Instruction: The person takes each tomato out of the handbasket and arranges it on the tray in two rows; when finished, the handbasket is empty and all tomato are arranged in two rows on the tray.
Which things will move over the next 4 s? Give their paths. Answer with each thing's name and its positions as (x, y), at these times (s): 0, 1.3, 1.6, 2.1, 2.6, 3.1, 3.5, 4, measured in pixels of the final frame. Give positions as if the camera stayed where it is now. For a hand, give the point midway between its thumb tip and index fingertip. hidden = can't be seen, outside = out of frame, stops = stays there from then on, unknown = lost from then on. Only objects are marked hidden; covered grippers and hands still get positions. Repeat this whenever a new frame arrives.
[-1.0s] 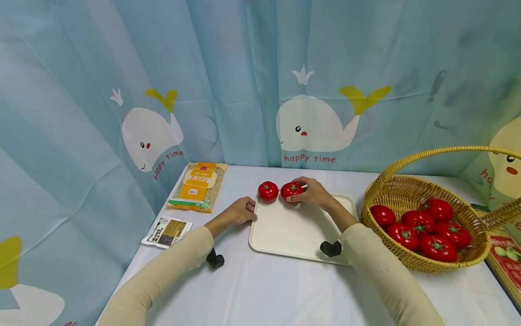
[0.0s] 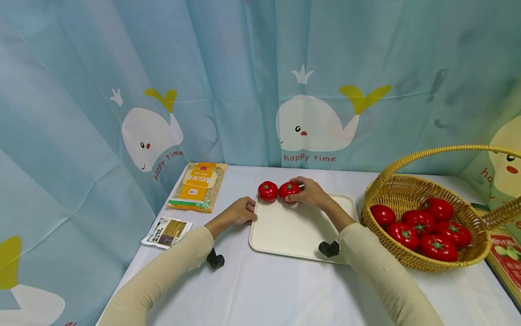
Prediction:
red tomato: (383, 216) (383, 216) (383, 216) (383, 216) (383, 216) (383, 216) (388, 207) (388, 202)
right hand: (298, 190) (311, 188) (322, 196) (356, 211) (376, 216) (382, 215) (395, 204) (404, 188)

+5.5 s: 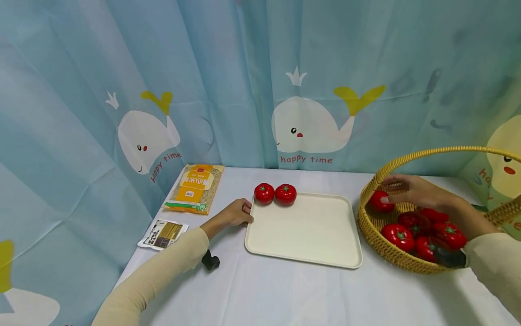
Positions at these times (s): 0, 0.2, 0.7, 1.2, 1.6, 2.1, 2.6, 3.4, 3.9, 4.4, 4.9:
red tomato: (382, 201) (382, 201) (382, 201) (380, 203) (380, 203) (380, 203) (383, 197) (388, 192) (391, 191) (394, 191) (400, 191)
right hand: (393, 190) (394, 190) (391, 193) (391, 196) (390, 199) (388, 200) (389, 193) (393, 188) (397, 187) (399, 185) (404, 186)

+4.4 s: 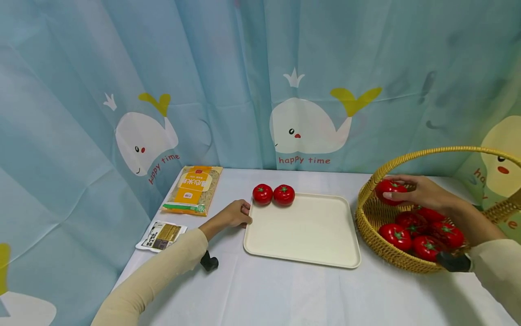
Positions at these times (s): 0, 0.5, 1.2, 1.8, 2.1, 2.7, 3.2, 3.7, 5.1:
red tomato: (392, 191) (397, 191) (402, 197) (397, 207) (394, 213) (383, 216) (367, 219) (352, 219) (325, 211)
right hand: (396, 185) (401, 186) (407, 191) (402, 203) (398, 209) (388, 210) (370, 214) (355, 216) (330, 207)

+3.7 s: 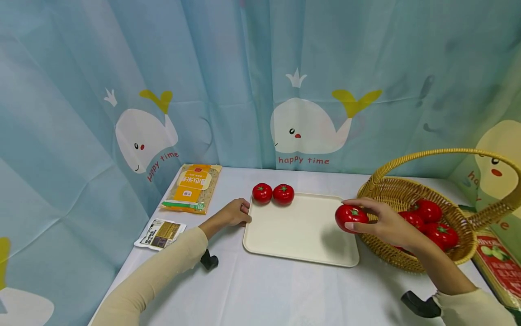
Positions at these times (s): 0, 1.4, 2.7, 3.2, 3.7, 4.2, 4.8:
red tomato: (352, 218) (325, 210) (311, 201) (310, 200) (308, 199) stops
right hand: (355, 215) (330, 207) (317, 198) (315, 197) stops

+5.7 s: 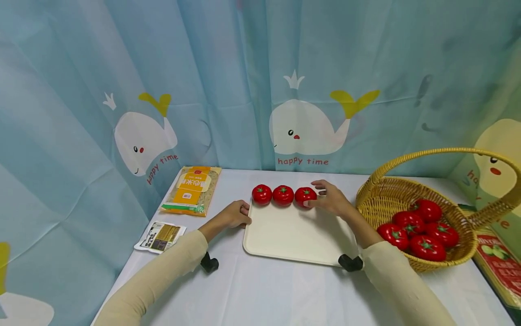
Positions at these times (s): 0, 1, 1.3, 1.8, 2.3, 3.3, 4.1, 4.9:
red tomato: (427, 211) (427, 211) (427, 211) (427, 211) (426, 210) (398, 203) (398, 202) (393, 202)
right hand: (318, 193) (364, 209) (395, 206) (416, 191) (422, 188) (420, 184) (406, 190) (404, 194)

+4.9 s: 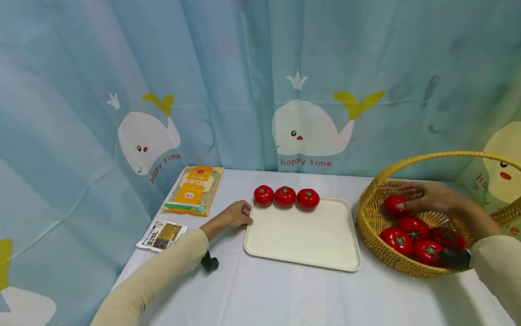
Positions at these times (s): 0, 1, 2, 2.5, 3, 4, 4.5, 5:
red tomato: (397, 206) (397, 206) (398, 202) (402, 199) (406, 201) (410, 218) (402, 228) (381, 233)
right hand: (409, 198) (408, 202) (407, 200) (412, 198) (419, 199) (424, 213) (413, 224) (390, 226)

